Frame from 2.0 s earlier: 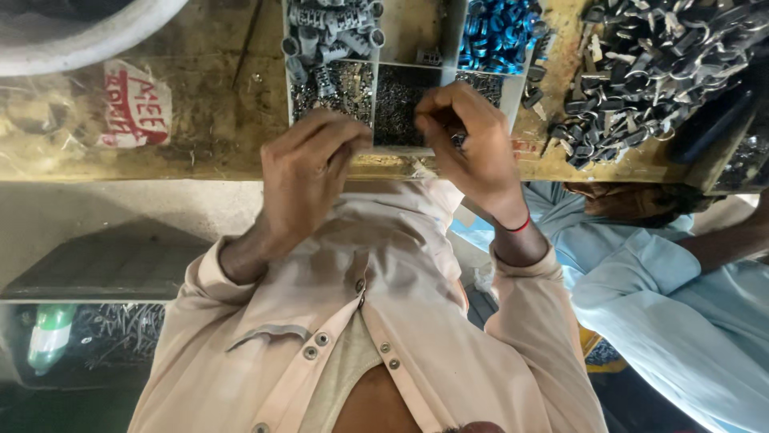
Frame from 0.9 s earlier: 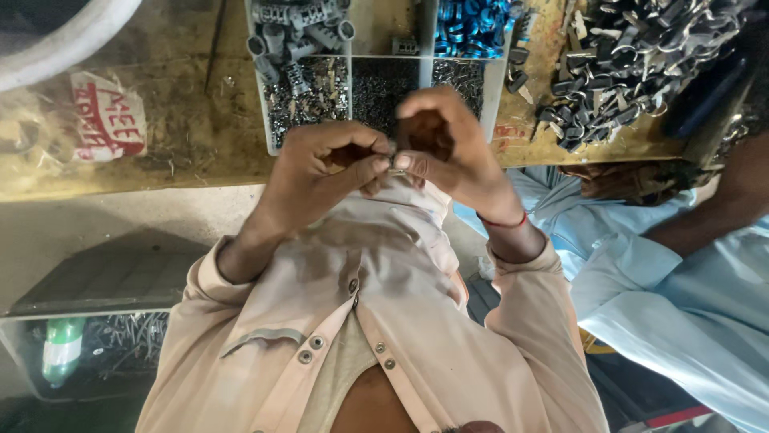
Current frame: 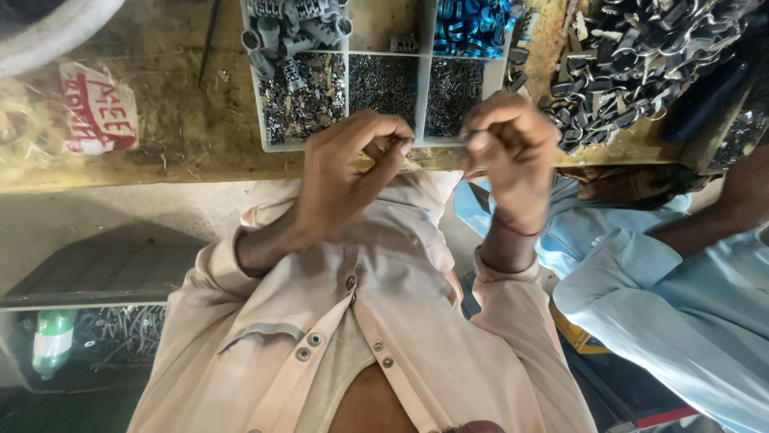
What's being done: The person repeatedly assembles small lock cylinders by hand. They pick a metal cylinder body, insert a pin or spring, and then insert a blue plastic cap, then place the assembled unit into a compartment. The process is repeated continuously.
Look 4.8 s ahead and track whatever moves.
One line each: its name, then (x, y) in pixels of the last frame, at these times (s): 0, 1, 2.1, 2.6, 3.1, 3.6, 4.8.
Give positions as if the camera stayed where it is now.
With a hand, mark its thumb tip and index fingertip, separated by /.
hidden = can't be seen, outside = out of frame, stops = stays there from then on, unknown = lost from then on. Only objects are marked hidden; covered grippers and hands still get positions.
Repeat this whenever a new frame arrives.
small metal lock insert: (410, 143) (395, 150) hidden hidden hidden hidden hidden
key ring with black keys and attached cylinder: (518, 58) (518, 58) (518, 58) (518, 58) (518, 58) hidden (545, 83)
left hand: (401, 144)/(404, 131) (389, 156)/(389, 152) (377, 145)/(363, 148) (376, 147)/(364, 150) (386, 154)/(385, 136) (384, 151)/(393, 139) (406, 155)/(411, 129)
right hand: (458, 130)/(466, 120) (415, 128)/(424, 105) (413, 141)/(390, 127) (410, 153)/(391, 134) (402, 148)/(409, 127) (492, 13)/(499, 5) (542, 91)/(564, 75)

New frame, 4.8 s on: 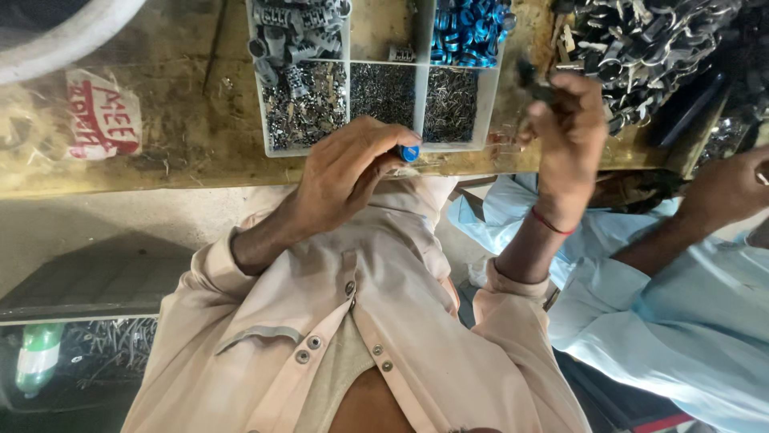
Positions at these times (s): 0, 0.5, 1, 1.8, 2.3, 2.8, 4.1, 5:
grey lock cylinder body: (398, 152) (400, 159) (403, 167) (387, 180) (393, 163) hidden hidden hidden
blue lock cap: (410, 153) (413, 159) (417, 164) (398, 180) (401, 164) hidden hidden hidden
key ring with black keys and attached cylinder: (538, 91) (427, 134) (434, 141) (416, 156) (409, 145) hidden hidden hidden
left hand: (406, 160)/(411, 135) (393, 174)/(407, 147) (406, 178)/(415, 148) (400, 189)/(398, 162) (395, 178)/(396, 153) (322, 136)/(323, 127) (328, 135)/(326, 127) (322, 123)/(315, 115)
right hand: (535, 100)/(555, 84) (418, 171)/(471, 160) (401, 188)/(443, 141) (424, 193)/(434, 179) (398, 195)/(415, 143) (448, 86)/(461, 69) (388, 132)/(395, 122) (385, 131)/(392, 122)

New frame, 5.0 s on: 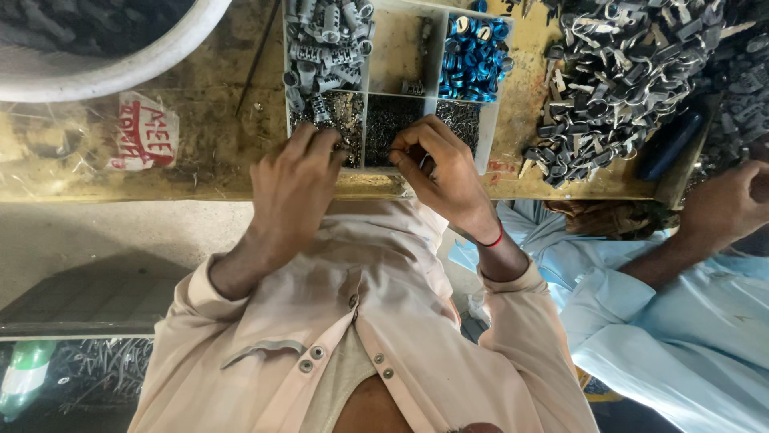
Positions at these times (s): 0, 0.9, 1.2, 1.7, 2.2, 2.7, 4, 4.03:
left hand: (336, 149)/(331, 141) (338, 138)/(340, 126) (352, 138)/(357, 127) (382, 144)/(385, 130) (390, 171)/(398, 158) (394, 170)/(406, 149) (399, 165)/(403, 152) (400, 170)/(404, 159)
right hand: (395, 157)/(401, 149) (404, 162)/(408, 150) (406, 154)/(411, 144) (423, 160)/(419, 158) (411, 165)/(400, 170) (415, 164)/(405, 167) (413, 160)/(420, 142) (412, 165)/(419, 141)

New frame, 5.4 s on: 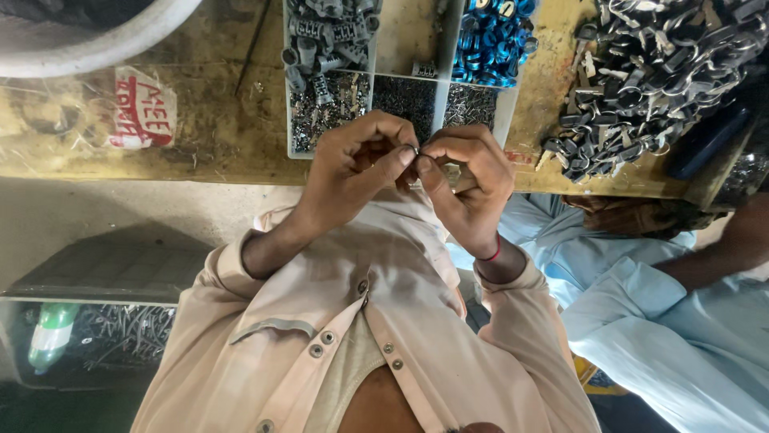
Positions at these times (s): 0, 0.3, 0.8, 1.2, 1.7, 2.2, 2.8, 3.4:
small metal lock insert: (417, 153) (402, 160) (397, 182) (396, 179) (396, 159) hidden hidden hidden
grey lock cylinder body: (425, 70) (425, 70) (420, 87) (416, 101) (411, 119) (405, 143) (405, 153) (406, 152)
left hand: (406, 152)/(410, 148) (396, 161)/(396, 153) (390, 183)/(391, 174) (388, 183)/(389, 175) (384, 161)/(393, 154) (396, 153)/(384, 153) (401, 164)/(402, 145) (393, 152)/(397, 149)
right hand: (423, 159)/(435, 151) (413, 164)/(425, 156) (376, 82)/(378, 60) (426, 63)/(425, 59) (440, 119)/(413, 93) (433, 146)/(402, 129) (410, 172)/(414, 131) (491, 21)/(492, 7)

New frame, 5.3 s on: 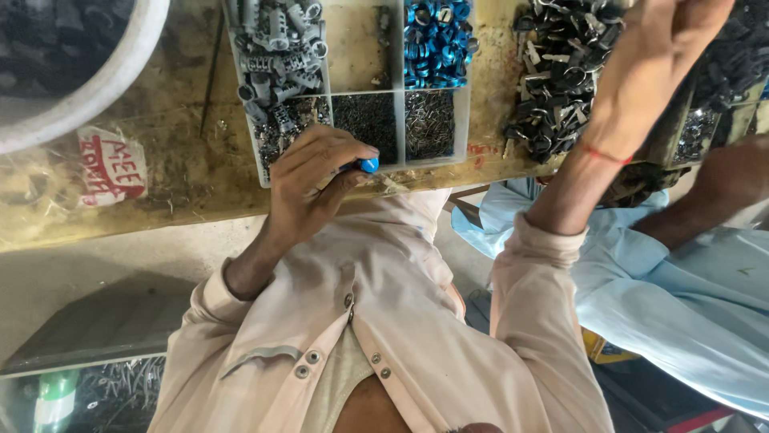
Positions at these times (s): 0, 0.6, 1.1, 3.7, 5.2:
grey lock cylinder body: (356, 165) hidden hidden hidden (417, 161)
blue lock cap: (369, 164) (389, 202) (400, 201) hidden (432, 155)
left hand: (363, 176)/(367, 152) (386, 213)/(388, 190) (386, 210)/(394, 192) (359, 157)/(372, 139) (424, 176)/(424, 140)
right hand: outside (419, 200)/(399, 164) (414, 202)/(405, 161) unknown

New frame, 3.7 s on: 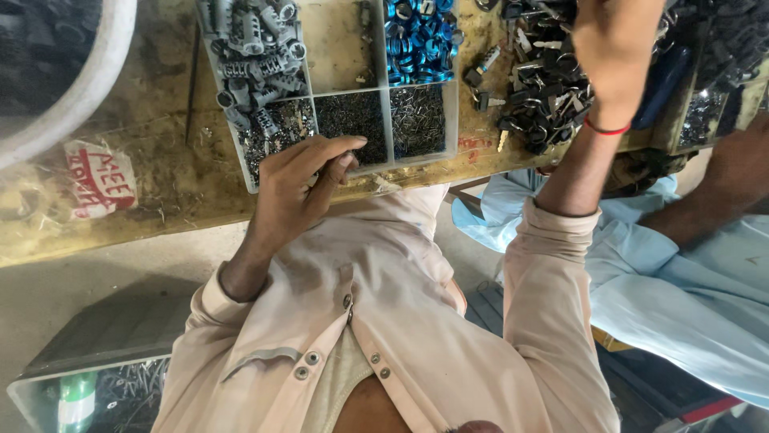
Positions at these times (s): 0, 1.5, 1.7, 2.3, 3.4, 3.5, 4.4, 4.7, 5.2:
grey lock cylinder body: hidden (403, 159) (387, 157) (388, 162) hidden hidden hidden hidden hidden
blue lock cap: hidden (418, 153) (402, 157) (402, 163) hidden hidden hidden hidden hidden
key ring with black keys: hidden (424, 132) (419, 141) (419, 152) hidden hidden hidden hidden hidden
small metal lock insert: hidden hidden hidden hidden hidden hidden hidden (310, 150) (366, 166)
left hand: (346, 157)/(358, 138) (412, 175)/(407, 138) (389, 171)/(389, 135) (372, 163)/(377, 124) (288, 174)/(294, 153) (293, 162)/(293, 151) (299, 158)/(293, 155) (303, 151)/(299, 148) (356, 170)/(353, 150)

